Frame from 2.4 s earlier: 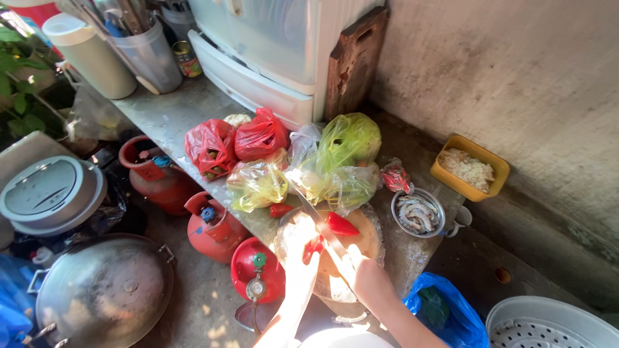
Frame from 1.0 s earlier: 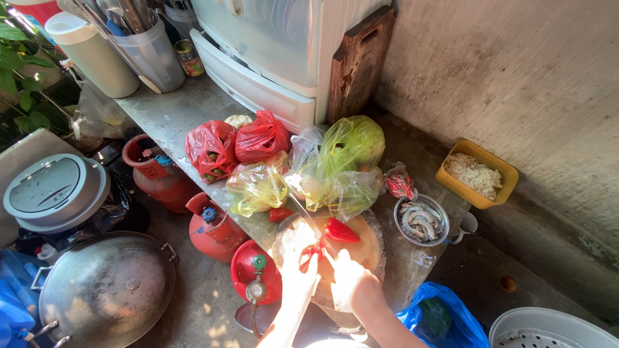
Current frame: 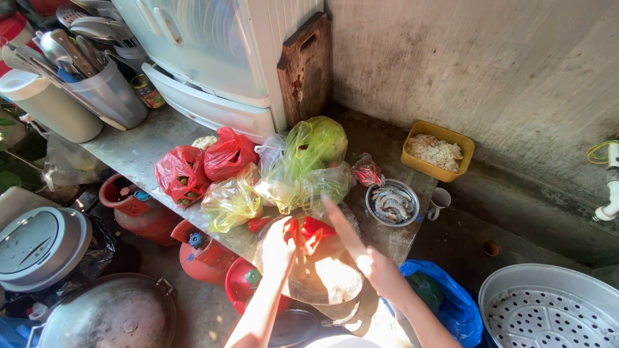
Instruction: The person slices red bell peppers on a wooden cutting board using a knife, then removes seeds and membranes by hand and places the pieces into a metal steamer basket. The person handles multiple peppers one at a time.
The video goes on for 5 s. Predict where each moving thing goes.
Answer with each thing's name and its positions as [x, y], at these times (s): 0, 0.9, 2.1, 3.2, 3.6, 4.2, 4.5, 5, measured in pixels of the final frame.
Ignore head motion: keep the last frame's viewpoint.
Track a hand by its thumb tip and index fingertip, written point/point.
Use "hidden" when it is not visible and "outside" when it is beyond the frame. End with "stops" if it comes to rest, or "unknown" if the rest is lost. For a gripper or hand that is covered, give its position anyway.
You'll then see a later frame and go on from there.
kitchen knife: [345, 233] [319, 261] [284, 235] [290, 248] [328, 222] [307, 277] [305, 277] [284, 257]
yellow plastic bag of produce: [232, 202] [232, 202] [232, 202] [232, 202] [232, 202] [222, 192] [233, 199] [224, 193]
red bell pepper: [318, 228] [290, 255] [291, 258] [329, 222] stops
left hand: [294, 237]/[288, 216] [296, 265]/[282, 243] [297, 266]/[288, 255] [280, 255]/[268, 244] [286, 239]/[276, 227] [203, 213]/[186, 192] [225, 204]/[227, 185] [214, 195]/[210, 179]
right hand: [362, 261]/[363, 254] [342, 276]/[342, 271] [318, 269]/[315, 262] [314, 268]/[320, 266] [349, 250]/[351, 245] [343, 284]/[336, 266] [343, 284]/[334, 267] [313, 270]/[307, 250]

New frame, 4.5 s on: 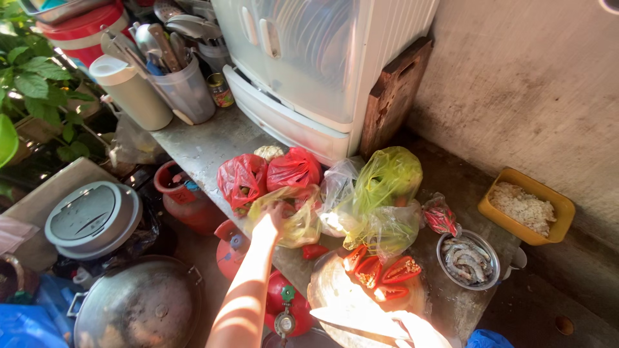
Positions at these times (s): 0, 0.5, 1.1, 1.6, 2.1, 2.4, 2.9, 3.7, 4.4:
kitchen knife: [360, 323] [354, 310] outside stops
bunch of red and orange peppers: hidden [276, 199] [248, 278] [335, 284] [392, 303] [396, 304] [402, 310] [393, 312] [403, 325]
clear plastic wrap: hidden hidden [256, 285] [338, 296] [393, 308] [398, 312] [404, 323] [401, 325] [406, 344]
left hand: [280, 220]/[284, 200] [271, 210]/[269, 192] [252, 282]/[254, 261] [334, 296]/[328, 272] [391, 312]/[373, 280] [391, 310]/[372, 283] [404, 315]/[383, 297] [400, 311]/[387, 289] [412, 316]/[404, 300]
right hand: [397, 336]/[388, 314] [374, 321]/[370, 298] [292, 262]/[290, 246] [390, 314]/[401, 285] [405, 340]/[408, 296] [407, 347]/[409, 308] [413, 325]/[429, 328] [419, 305]/[417, 291] [421, 312]/[416, 301]

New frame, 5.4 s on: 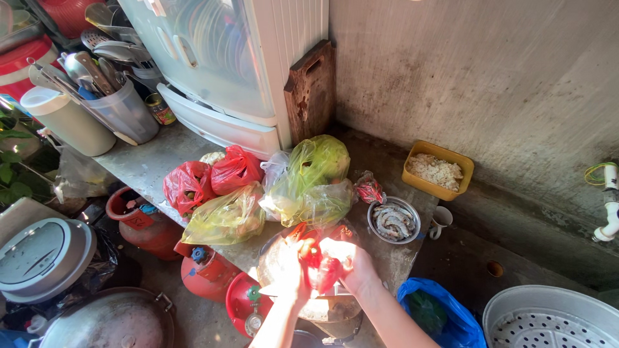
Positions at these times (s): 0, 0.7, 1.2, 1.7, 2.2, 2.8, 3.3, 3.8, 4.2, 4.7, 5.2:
bunch of red and orange peppers: [321, 265] [329, 263] [323, 252] [318, 257] [289, 262] [305, 267] [306, 271] [302, 270] [294, 269] [290, 265] [324, 271]
clear plastic wrap: [331, 266] [352, 246] [343, 258] [341, 250] [337, 238] [421, 265] [418, 275] [429, 322] [429, 322] hidden hidden
left hand: [295, 247]/[305, 245] [345, 267]/[339, 250] [332, 272]/[322, 237] [320, 250]/[319, 239] [272, 249]/[270, 244] [320, 268]/[307, 251] [317, 264]/[307, 254] [307, 274]/[296, 254] [298, 266]/[281, 252] [295, 269]/[282, 251] [311, 258]/[276, 241]
right hand: [342, 240]/[334, 234] [374, 218]/[363, 238] [349, 253]/[337, 240] [343, 247]/[338, 240] [362, 229]/[346, 228] [444, 275]/[445, 265] [400, 304]/[409, 295] [324, 328]/[315, 310] [356, 270]/[355, 246] [337, 254]/[327, 232] [351, 289]/[352, 274]

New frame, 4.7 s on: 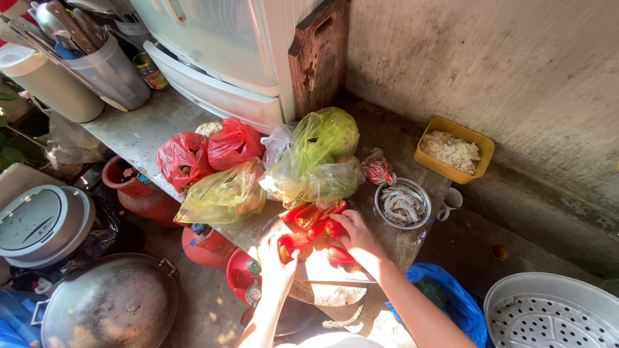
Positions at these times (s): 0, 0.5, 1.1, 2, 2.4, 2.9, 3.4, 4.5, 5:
yellow plastic bag of produce: [223, 195] [223, 195] [229, 196] [230, 184] [225, 181] stops
bunch of red and orange peppers: [292, 244] [327, 249] [327, 249] [327, 249] [327, 249] [327, 249] [327, 249] hidden hidden
bunch of red peppers: hidden hidden hidden [230, 164] [272, 205] [317, 241] [317, 246] [343, 246] [332, 246]
clear plastic wrap: hidden hidden hidden [246, 169] [279, 203] [321, 236] [323, 243] [345, 248] [329, 244]
left hand: [298, 254]/[285, 235] [314, 242]/[278, 223] [228, 215]/[225, 210] [238, 213]/[235, 199] [284, 209]/[278, 194] [325, 239]/[318, 229] [297, 235]/[299, 222] [365, 274]/[351, 221] [328, 286]/[327, 220]
right hand: [342, 239]/[333, 216] [357, 277]/[358, 262] [325, 257]/[319, 244] [246, 175]/[237, 163] [296, 220]/[295, 198] [339, 250]/[342, 237] [366, 213]/[359, 209] [357, 234]/[350, 227] [372, 205]/[368, 208]

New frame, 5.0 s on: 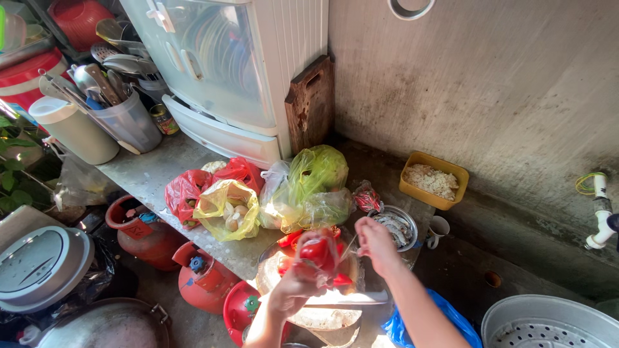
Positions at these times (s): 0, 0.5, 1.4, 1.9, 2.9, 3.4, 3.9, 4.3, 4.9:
bunch of red peppers: [317, 251] [325, 255] [327, 252] [314, 239] [319, 248] [319, 261] stops
clear plastic wrap: [319, 261] [325, 270] [348, 274] [327, 271] [320, 282] [328, 258] [448, 277] [435, 322] [433, 332]
small red-orange pepper: hidden hidden hidden hidden hidden hidden [279, 249] [302, 252] [291, 257]
left hand: [317, 293]/[316, 236] [319, 295]/[320, 235] [331, 263]/[322, 237] [316, 249]/[312, 227] [319, 251]/[308, 234] [319, 252]/[316, 242] [288, 245]/[289, 235] [314, 252]/[313, 256] [304, 256]/[303, 262]
right hand: [358, 228]/[354, 230] [332, 255]/[324, 231] [351, 230]/[344, 230] [340, 271]/[337, 258] [330, 297]/[324, 290] [332, 259]/[338, 257] [462, 274]/[457, 276] [428, 315]/[440, 313] [429, 308]/[435, 313]

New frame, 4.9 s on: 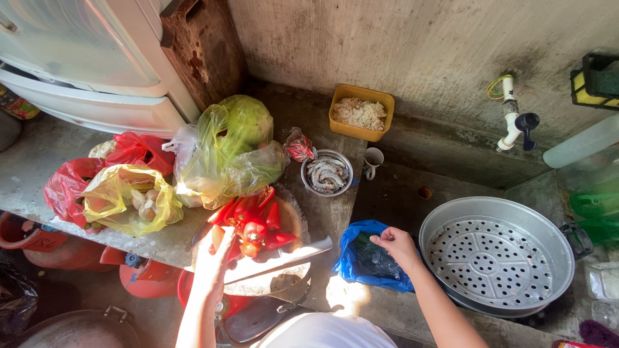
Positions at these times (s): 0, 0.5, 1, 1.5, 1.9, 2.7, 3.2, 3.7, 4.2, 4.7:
kitchen knife: [274, 263] [274, 263] [274, 263] [267, 265] [262, 253] [235, 226] [222, 236] [243, 234] [225, 233] [220, 231]
small red-orange pepper: [219, 237] [218, 237] [215, 238] [198, 247] [180, 262] [219, 259] [226, 257] [210, 256] [216, 258] [221, 259]
left hand: [233, 232]/[236, 237] [232, 232]/[237, 234] [228, 234]/[231, 230] [211, 249]/[195, 244] [184, 267]/[178, 258] [229, 263]/[219, 253] [225, 270]/[222, 259] [219, 250]/[204, 248] [225, 263]/[209, 248] [228, 262]/[215, 248]
right hand: [373, 240]/[379, 243] [385, 246]/[373, 237] [380, 243]/[378, 234] [296, 275]/[287, 250] [308, 275]/[288, 265] [278, 263]/[278, 255] [258, 267]/[247, 261] [279, 259]/[280, 256] [265, 272]/[236, 255] [259, 261]/[237, 251]

